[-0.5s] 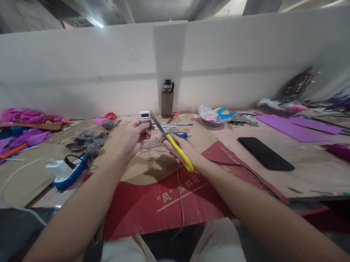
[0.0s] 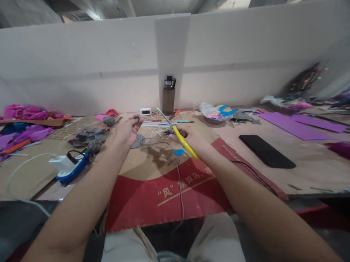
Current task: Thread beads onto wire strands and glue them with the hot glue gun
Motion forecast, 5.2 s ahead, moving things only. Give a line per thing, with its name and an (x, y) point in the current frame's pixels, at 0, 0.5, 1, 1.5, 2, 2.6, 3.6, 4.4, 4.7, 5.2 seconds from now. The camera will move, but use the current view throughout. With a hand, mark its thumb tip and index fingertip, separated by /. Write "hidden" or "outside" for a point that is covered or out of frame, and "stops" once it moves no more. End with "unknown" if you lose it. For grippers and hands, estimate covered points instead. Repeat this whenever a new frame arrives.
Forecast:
scissors with yellow and red handles: (177, 132) (199, 129) (204, 135) (209, 136) stops
small blue teardrop cutout: hidden hidden (153, 129) (160, 129) (169, 135) (158, 163) (156, 167) stops
small gray felt piece: (136, 118) hidden hidden hidden hidden (154, 128) (169, 134) stops
left hand: (139, 119)/(137, 116) (148, 124)/(145, 120) (155, 130)/(158, 125) (162, 131)/(162, 131) (170, 133)/(167, 140) (157, 132)/(157, 133) (170, 134)/(169, 134) (170, 133)/(170, 136) (168, 134)/(169, 136) (169, 136)/(168, 136)
right hand: (170, 136)/(172, 135) (201, 131)/(204, 126) (206, 133)/(211, 131) (174, 131)/(172, 133) (171, 135)/(174, 137) (161, 161)/(163, 165) (170, 135)/(169, 136) (169, 136)/(172, 141) (170, 135)/(171, 138) (168, 137)/(171, 140)

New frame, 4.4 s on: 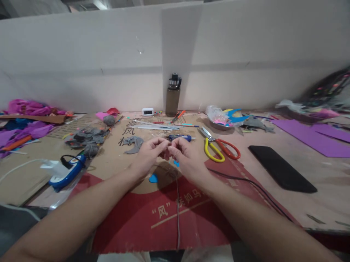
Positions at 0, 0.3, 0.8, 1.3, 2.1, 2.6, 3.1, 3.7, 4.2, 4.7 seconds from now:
small blue teardrop cutout: (153, 178) (153, 178) (153, 178) (153, 178) (153, 178) (153, 178) (153, 178) (154, 180) (154, 180) (156, 148)
small gray felt piece: (169, 144) (170, 144) (168, 146) (169, 143) (169, 143) (147, 129) (147, 130) hidden hidden hidden
left hand: (171, 145)/(171, 147) (168, 146)/(170, 147) (170, 149)/(169, 147) (168, 141)/(168, 146) (165, 140)/(167, 141) (149, 128)/(148, 126) (149, 131)/(151, 129) (155, 180)/(152, 177) (155, 179)/(154, 175) (157, 144)/(158, 142)
right hand: (170, 148)/(173, 153) (170, 147)/(172, 150) (168, 149)/(172, 151) (172, 143)/(170, 143) (170, 146)/(174, 150) (163, 165)/(158, 166) unknown

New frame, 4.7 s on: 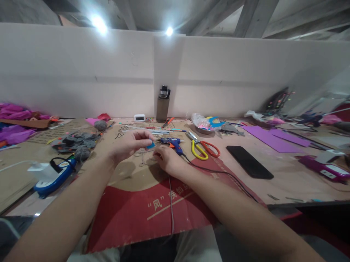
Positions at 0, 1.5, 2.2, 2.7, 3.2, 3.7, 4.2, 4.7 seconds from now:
small blue teardrop cutout: (151, 146) (145, 135) (149, 140) (151, 142) (150, 139) (149, 139) (142, 134) (140, 131)
left hand: (152, 142)/(152, 141) (148, 135)/(147, 134) (152, 142)/(155, 140) (154, 145)/(157, 143) (152, 142)/(156, 141) (152, 142)/(155, 139) (145, 137)/(148, 135) (141, 134)/(143, 132)
right hand: (156, 156)/(154, 158) (158, 152)/(155, 153) (176, 126)/(174, 125) unknown

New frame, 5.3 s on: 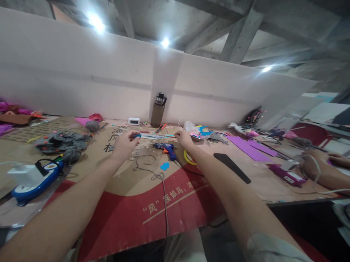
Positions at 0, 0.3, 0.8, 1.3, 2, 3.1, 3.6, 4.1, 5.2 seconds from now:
blue hot glue gun: (168, 149) (168, 149) (168, 149) (168, 149) hidden (168, 147) (170, 135) (163, 138) (161, 139)
small blue teardrop cutout: (137, 135) (135, 134) (138, 136) (144, 139) (154, 146) (142, 138) stops
left hand: (140, 137)/(141, 134) (137, 133)/(136, 133) (142, 137)/(142, 137) (145, 141)/(146, 139) (156, 145)/(157, 147) (145, 140)/(144, 140) (143, 140)/(142, 138) (144, 141)/(143, 142) (144, 142)/(144, 142)
right hand: (177, 135)/(175, 137) (167, 131)/(161, 131) (154, 161)/(152, 163) (154, 148)/(156, 149) (159, 147)/(157, 147) (168, 152)/(169, 151) (167, 145)/(168, 140) (162, 147)/(160, 143) (161, 148)/(159, 140)

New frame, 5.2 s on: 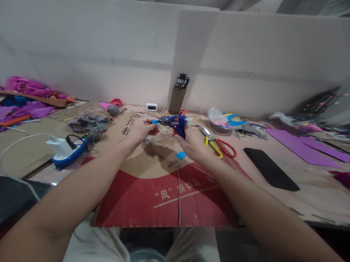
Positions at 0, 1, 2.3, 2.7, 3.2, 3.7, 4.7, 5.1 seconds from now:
blue hot glue gun: (177, 123) (182, 122) (191, 134) stops
small blue teardrop cutout: (155, 122) (156, 122) (165, 128) (168, 130) (169, 131) stops
left hand: (158, 126)/(159, 126) (160, 125)/(159, 125) (168, 131)/(166, 131) (169, 130)/(168, 133) (169, 130)/(168, 134) (170, 131)/(169, 136) (172, 133)/(168, 137) (171, 134)/(168, 135)
right hand: (176, 134)/(175, 125) (179, 132)/(178, 127) (166, 135)/(167, 131) (172, 132)/(173, 134) (174, 130)/(174, 133) stops

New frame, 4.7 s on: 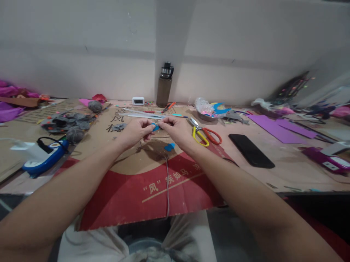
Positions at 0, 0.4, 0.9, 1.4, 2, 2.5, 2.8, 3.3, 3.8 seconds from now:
small blue teardrop cutout: (155, 127) (155, 127) (156, 127) (156, 128) (157, 130) (156, 128) (156, 129) (152, 127) (134, 110)
left hand: (157, 127)/(154, 132) (156, 128)/(153, 130) (157, 126)/(155, 131) (158, 126)/(156, 132) (158, 126)/(157, 127) (133, 110)/(133, 119) (153, 124)/(154, 126) (155, 126)/(155, 127) (134, 107)/(133, 107)
right hand: (159, 123)/(161, 127) (159, 124)/(162, 128) (160, 123)/(163, 125) (158, 124)/(161, 126) (158, 125)/(161, 128) (159, 125)/(161, 129) (158, 127)/(161, 130) (157, 127)/(157, 123) (152, 132)/(151, 131)

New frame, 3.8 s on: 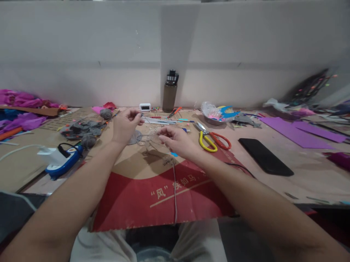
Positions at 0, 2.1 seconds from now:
right hand: (159, 137)/(158, 136) (179, 139)/(180, 135)

